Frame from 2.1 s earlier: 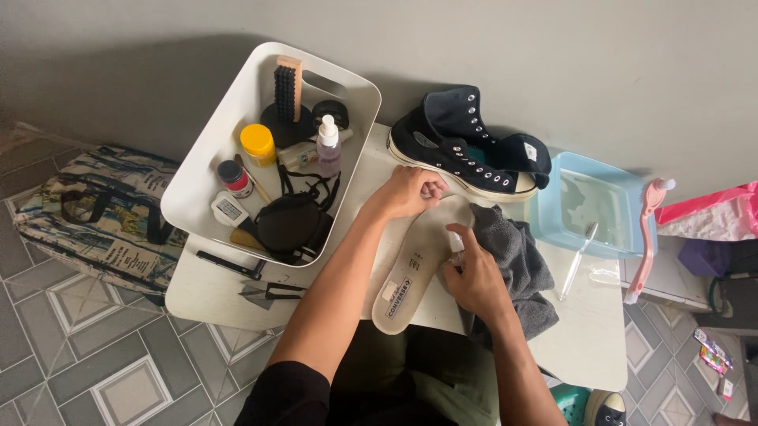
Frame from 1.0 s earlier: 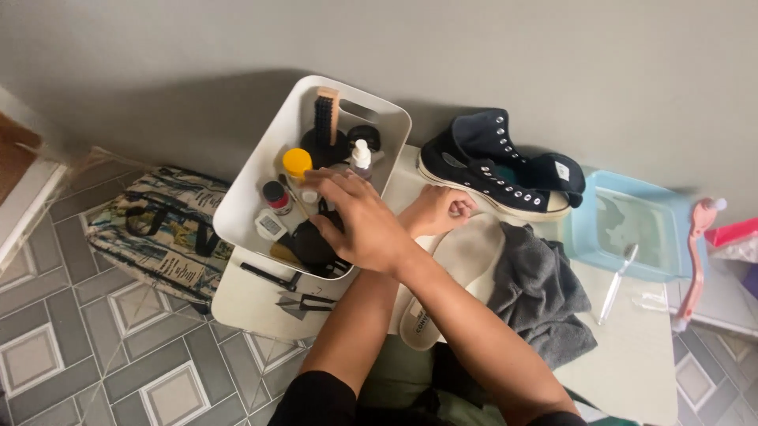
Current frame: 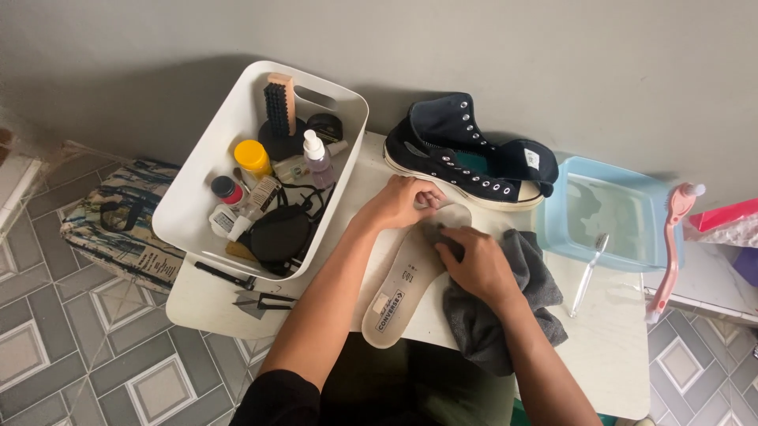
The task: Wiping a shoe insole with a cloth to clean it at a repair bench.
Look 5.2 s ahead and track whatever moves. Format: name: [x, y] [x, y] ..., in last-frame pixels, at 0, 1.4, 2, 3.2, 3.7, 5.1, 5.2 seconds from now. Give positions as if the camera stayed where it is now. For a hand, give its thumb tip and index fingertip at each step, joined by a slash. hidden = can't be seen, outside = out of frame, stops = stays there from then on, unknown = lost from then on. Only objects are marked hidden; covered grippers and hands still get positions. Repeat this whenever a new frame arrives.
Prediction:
right hand: [442, 243]/[440, 233] [437, 256]/[433, 247] [430, 256]/[423, 248] [444, 230]/[440, 222] [464, 222]/[457, 211] [436, 239]/[433, 231] [453, 221]/[453, 214]

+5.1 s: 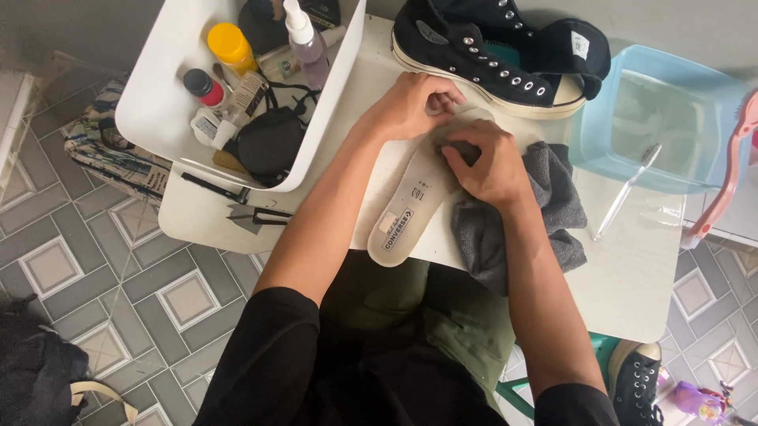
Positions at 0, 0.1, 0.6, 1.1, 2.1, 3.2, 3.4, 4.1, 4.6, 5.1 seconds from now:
right hand: [448, 150]/[445, 141] [469, 130]/[471, 121] [446, 150]/[441, 144] [462, 131]/[466, 122] [433, 144]/[433, 135] [435, 140]/[433, 130] [466, 121]/[466, 114] [462, 146]/[462, 139] [489, 124]/[493, 116] [479, 126]/[482, 119]

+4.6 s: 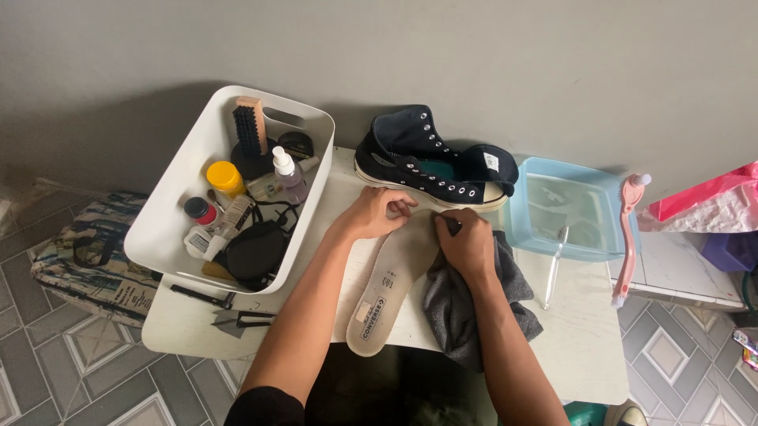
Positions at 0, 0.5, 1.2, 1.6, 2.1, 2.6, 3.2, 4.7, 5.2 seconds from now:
right hand: [438, 220]/[441, 214] [430, 223]/[432, 218] [440, 231]/[446, 228] [425, 263]/[424, 257] [442, 224]/[446, 221] [442, 221]/[437, 213] [434, 221]/[440, 212] [439, 216]/[440, 206] [405, 238]/[404, 227]

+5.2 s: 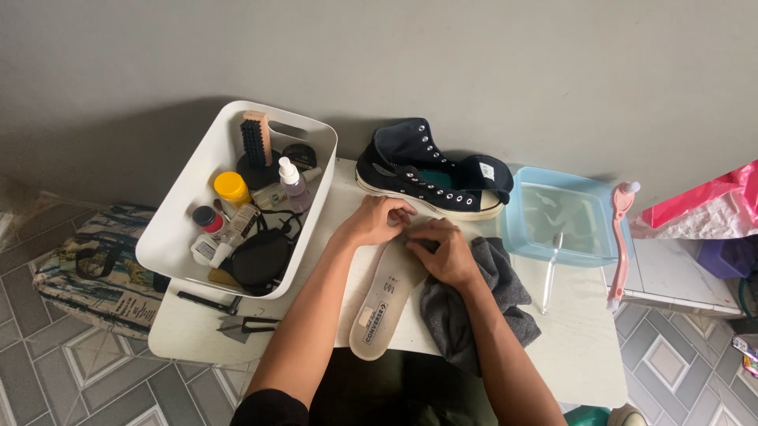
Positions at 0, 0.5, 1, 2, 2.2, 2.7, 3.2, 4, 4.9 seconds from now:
right hand: [405, 244]/[404, 233] [419, 236]/[421, 229] [430, 236]/[431, 228] [413, 243]/[415, 233] [428, 231]/[432, 225] [398, 254]/[396, 246] [425, 236]/[427, 230] [419, 241]/[426, 236] [417, 243]/[419, 238]

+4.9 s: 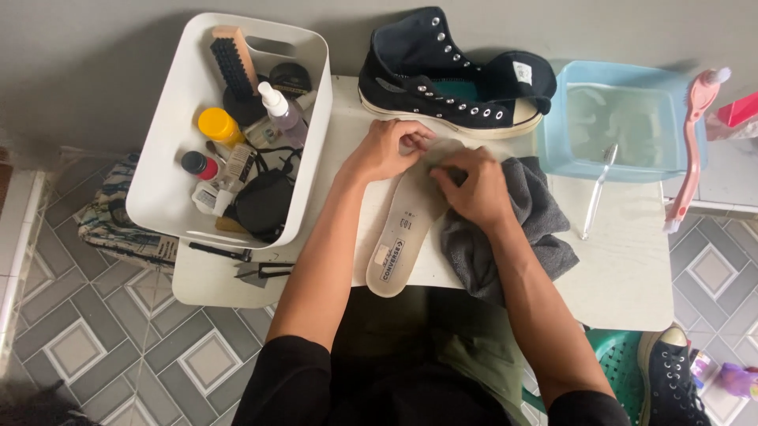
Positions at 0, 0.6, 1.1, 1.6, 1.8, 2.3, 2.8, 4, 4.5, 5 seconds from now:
right hand: [435, 172]/[438, 165] [429, 171]/[431, 167] [421, 182]/[429, 173] [448, 156]/[456, 153] [430, 186]/[438, 179] [440, 172]/[440, 159] [456, 154]/[465, 147] [440, 165]/[440, 154] [444, 163]/[443, 151] [462, 147]/[464, 137]

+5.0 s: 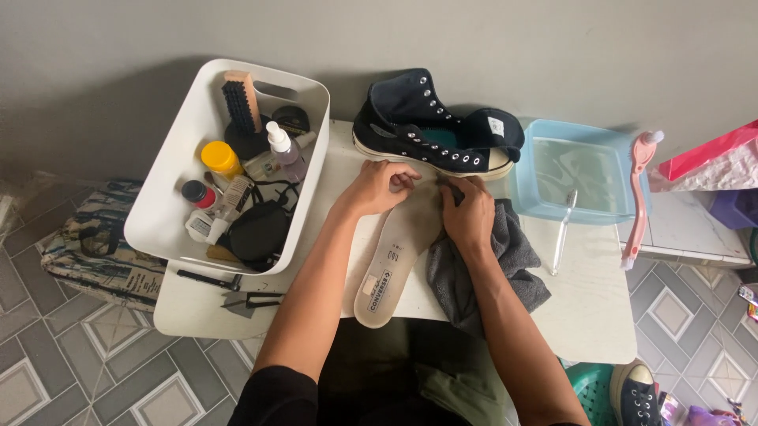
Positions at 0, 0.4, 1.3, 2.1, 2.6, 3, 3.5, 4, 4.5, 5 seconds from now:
dark gray cloth: [486, 265] [489, 268] [488, 266] [482, 270] [485, 268] [482, 269] [488, 269] [490, 271] [493, 274] [477, 242]
left hand: [408, 192]/[416, 181] [410, 193]/[418, 180] [411, 192]/[420, 181] [411, 193]/[419, 183] [411, 195]/[418, 183] [410, 194]/[417, 182] [407, 186]/[415, 179] [423, 270]/[395, 211] [390, 289]/[376, 239] [398, 289]/[376, 247]
right hand: [447, 187]/[448, 179] [428, 197]/[429, 188] [417, 219]/[412, 210] [427, 214]/[421, 204] [463, 216]/[453, 197] [442, 257]/[446, 228] [450, 263]/[459, 228] [441, 271]/[464, 228] [468, 266]/[473, 231] [450, 214]/[438, 190]

